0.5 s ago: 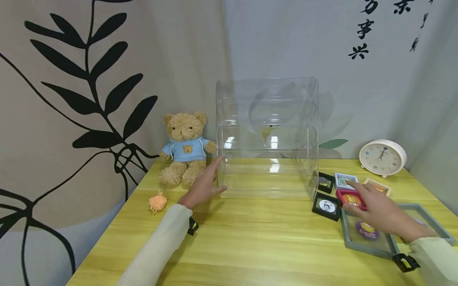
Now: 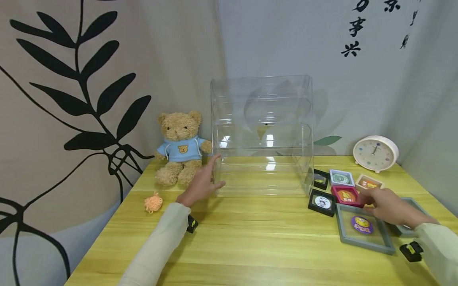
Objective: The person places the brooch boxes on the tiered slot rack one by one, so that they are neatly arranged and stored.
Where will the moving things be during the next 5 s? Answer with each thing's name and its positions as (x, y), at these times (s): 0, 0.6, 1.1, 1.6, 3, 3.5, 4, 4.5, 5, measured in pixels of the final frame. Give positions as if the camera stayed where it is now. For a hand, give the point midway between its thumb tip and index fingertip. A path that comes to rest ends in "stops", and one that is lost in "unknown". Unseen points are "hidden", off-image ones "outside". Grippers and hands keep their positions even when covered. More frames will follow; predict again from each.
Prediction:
gray brooch box with purple and yellow cartoon badge: (363, 226) (363, 227) (365, 223) (357, 204) (294, 95) (279, 72) (269, 78) (264, 82) (258, 80)
right hand: (354, 208) (362, 212) (361, 204) (358, 184) (302, 77) (285, 56) (272, 65) (271, 71) (259, 70)

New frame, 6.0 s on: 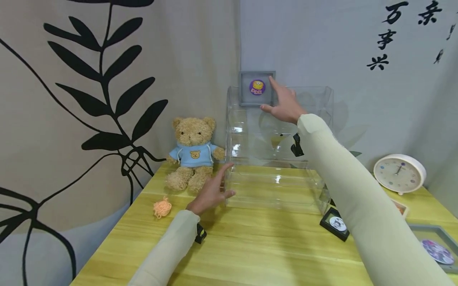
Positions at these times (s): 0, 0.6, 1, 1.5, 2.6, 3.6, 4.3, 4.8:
black brooch box with white cartoon badge: (336, 224) (336, 224) (336, 224) (336, 224) (342, 217) (335, 189) (320, 190) (318, 164)
right hand: (261, 91) (266, 100) (311, 146) (339, 201) (338, 209) (334, 176) (320, 177) (317, 152)

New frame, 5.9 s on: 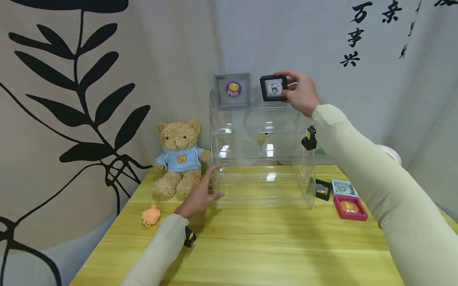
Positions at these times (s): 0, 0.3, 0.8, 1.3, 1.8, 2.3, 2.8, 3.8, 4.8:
black brooch box with white cartoon badge: (274, 88) (271, 87) (265, 88) (265, 89) (262, 94) (261, 95) stops
right hand: (275, 84) (272, 81) (266, 84) (267, 84) (268, 88) (262, 91) (266, 93) (335, 164) unknown

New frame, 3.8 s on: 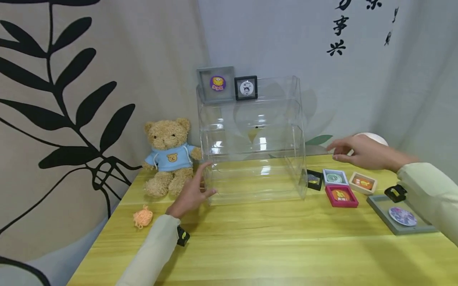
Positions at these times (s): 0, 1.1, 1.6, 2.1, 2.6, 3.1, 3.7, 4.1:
gray brooch box with purple patterned badge: (403, 215) (403, 215) (389, 194) (382, 183) (377, 177) (349, 132) (309, 90) (298, 74)

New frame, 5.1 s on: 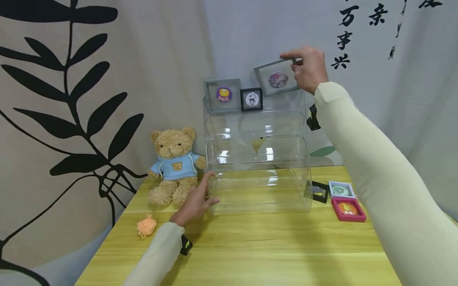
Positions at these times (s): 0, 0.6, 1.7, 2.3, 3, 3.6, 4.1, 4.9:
gray brooch box with purple patterned badge: (278, 78) (282, 76) (280, 94) stops
white brooch box with green badge: (341, 190) (341, 190) (341, 190) (341, 190) (341, 190) (341, 190) (342, 182) (342, 169)
right hand: (284, 61) (291, 61) (292, 78) (312, 92) (337, 177) (343, 184) unknown

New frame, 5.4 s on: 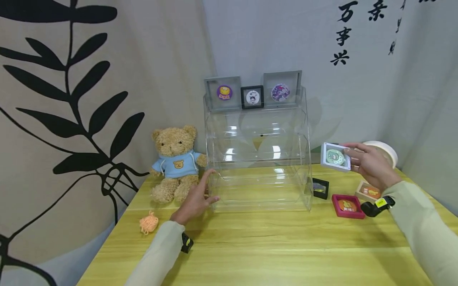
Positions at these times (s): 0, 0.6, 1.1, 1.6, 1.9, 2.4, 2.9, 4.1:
white brooch box with green badge: (336, 156) (305, 144) (284, 124) (264, 105) (256, 109) (250, 120) (241, 122) (235, 123)
right hand: (337, 148) (310, 137) (288, 119) (266, 101) (259, 105) (252, 116) (244, 119) (255, 126)

